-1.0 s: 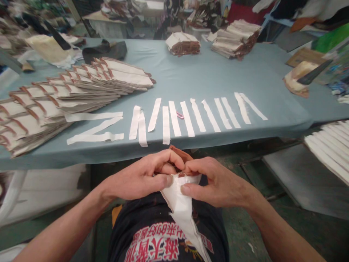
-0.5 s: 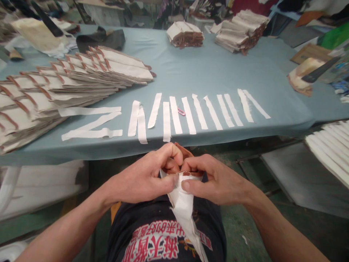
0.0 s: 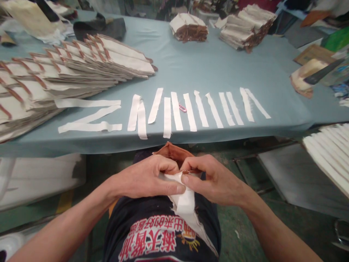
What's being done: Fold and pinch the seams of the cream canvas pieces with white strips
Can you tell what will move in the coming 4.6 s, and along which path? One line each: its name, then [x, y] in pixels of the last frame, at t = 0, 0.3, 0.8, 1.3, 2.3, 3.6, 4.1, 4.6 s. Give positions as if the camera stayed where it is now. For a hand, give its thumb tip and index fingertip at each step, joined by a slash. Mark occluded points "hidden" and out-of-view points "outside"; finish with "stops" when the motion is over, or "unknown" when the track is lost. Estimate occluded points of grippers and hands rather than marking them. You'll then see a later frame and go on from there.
cream canvas pouch with brown lining: [183, 186] [184, 189] [186, 194] [183, 191] [184, 208] outside [209, 235] [191, 193]
white fabric strip: [185, 198] [187, 202] [185, 200] [187, 194] [174, 209] outside outside [207, 249]
left hand: [185, 191]/[166, 185] [187, 193]/[165, 188] [185, 196]/[179, 192] [183, 196]/[169, 189] [179, 192]/[168, 195] outside [209, 209]/[193, 221] [206, 229]/[186, 242]
right hand: [185, 179]/[190, 185] [184, 185]/[192, 189] [185, 176]/[192, 186] [194, 165]/[193, 184] [180, 188]/[190, 199] outside/[209, 253] [224, 220]/[227, 241] [213, 221]/[210, 241]

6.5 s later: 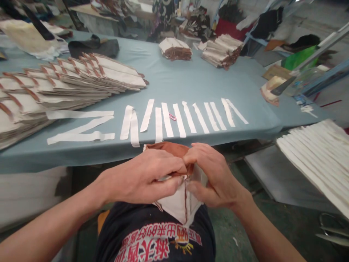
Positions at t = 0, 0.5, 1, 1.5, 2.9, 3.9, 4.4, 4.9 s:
cream canvas pouch with brown lining: [177, 186] [182, 186] [174, 177] [172, 183] [177, 188] [174, 189] [170, 192] [168, 190]
left hand: [178, 177]/[174, 187] [178, 163]/[170, 177] [172, 164]/[167, 178] [172, 166]/[167, 180] [183, 175]/[179, 185] [170, 175]/[168, 185] [167, 179]/[166, 184] [162, 176]/[154, 180]
right hand: [185, 176]/[185, 171] [181, 166]/[184, 161] [181, 166]/[179, 171] [180, 167]/[180, 175] [193, 138]/[191, 145] [178, 171]/[185, 177] [174, 177]/[182, 181] [172, 173]/[178, 178]

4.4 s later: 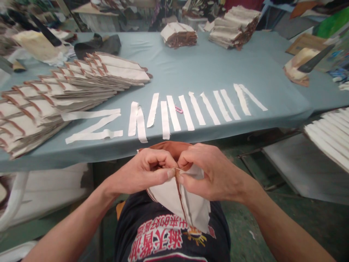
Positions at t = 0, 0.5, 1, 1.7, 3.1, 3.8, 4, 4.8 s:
cream canvas pouch with brown lining: [177, 188] [176, 186] [179, 187] [176, 185] [193, 192] [192, 191] [192, 189] [185, 187]
left hand: [174, 175]/[173, 179] [168, 171]/[160, 176] [166, 174]/[160, 174] [163, 172]/[160, 175] [175, 171]/[189, 174] [179, 172]/[179, 178] [182, 172]/[175, 177] [184, 179]/[186, 186]
right hand: [182, 172]/[191, 177] [180, 168]/[186, 173] [179, 166]/[185, 170] [177, 166]/[183, 170] [186, 168]/[195, 174] [197, 174]/[202, 187] [196, 173]/[201, 186] [198, 177]/[192, 185]

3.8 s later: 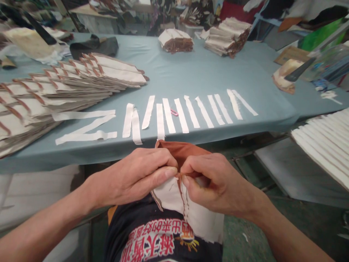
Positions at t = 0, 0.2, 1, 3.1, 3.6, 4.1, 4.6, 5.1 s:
cream canvas pouch with brown lining: [183, 193] [183, 191] [177, 189] hidden hidden [92, 149] [24, 230] [25, 249]
left hand: [171, 174]/[171, 180] [174, 175]/[168, 180] [175, 181]/[177, 189] unknown
right hand: [188, 176]/[193, 189] [188, 176]/[192, 188] [189, 179]/[183, 187] unknown

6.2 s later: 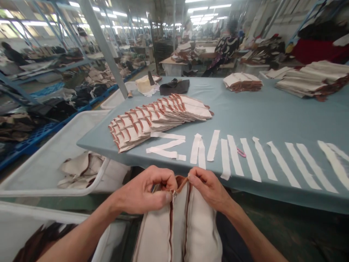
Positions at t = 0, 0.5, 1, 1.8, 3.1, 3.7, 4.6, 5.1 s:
cream canvas pouch with brown lining: [179, 222] [175, 235] outside [177, 252] [177, 225] [176, 228] [189, 204] [193, 206]
left hand: [172, 201]/[165, 200] [162, 200]/[158, 208] [198, 228]/[189, 239] [180, 213]/[177, 225] [167, 192]/[164, 206] [171, 197]/[167, 217] [192, 203]/[194, 214] [190, 199]/[191, 206]
right hand: [188, 175]/[192, 186] [198, 184]/[205, 197] [243, 222]/[251, 240] [191, 210]/[191, 222] [173, 195]/[170, 184] [176, 204]/[182, 212] [198, 211]/[194, 211] [224, 169]/[223, 166]

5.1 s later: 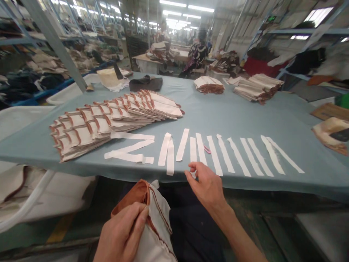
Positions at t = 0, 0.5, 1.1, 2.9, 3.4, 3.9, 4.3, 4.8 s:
cream canvas pouch with brown lining: [150, 222] [132, 209] [122, 210] [123, 247] [120, 249] [137, 241] [146, 242] [138, 247]
white fabric strip: [129, 157] [129, 157] [121, 158] [144, 221] [139, 219] [150, 213] [157, 208] [161, 204]
left hand: [146, 214]/[149, 222] [127, 202]/[129, 215] [117, 186]/[120, 179] [123, 229]/[141, 217] [130, 210]/[130, 229] [140, 209]/[137, 226] [154, 216]/[158, 224] [123, 218]/[141, 221]
right hand: [189, 170]/[188, 167] [159, 163]/[159, 159] [134, 160]/[134, 163] [144, 259]/outside [140, 242]/[144, 246] unknown

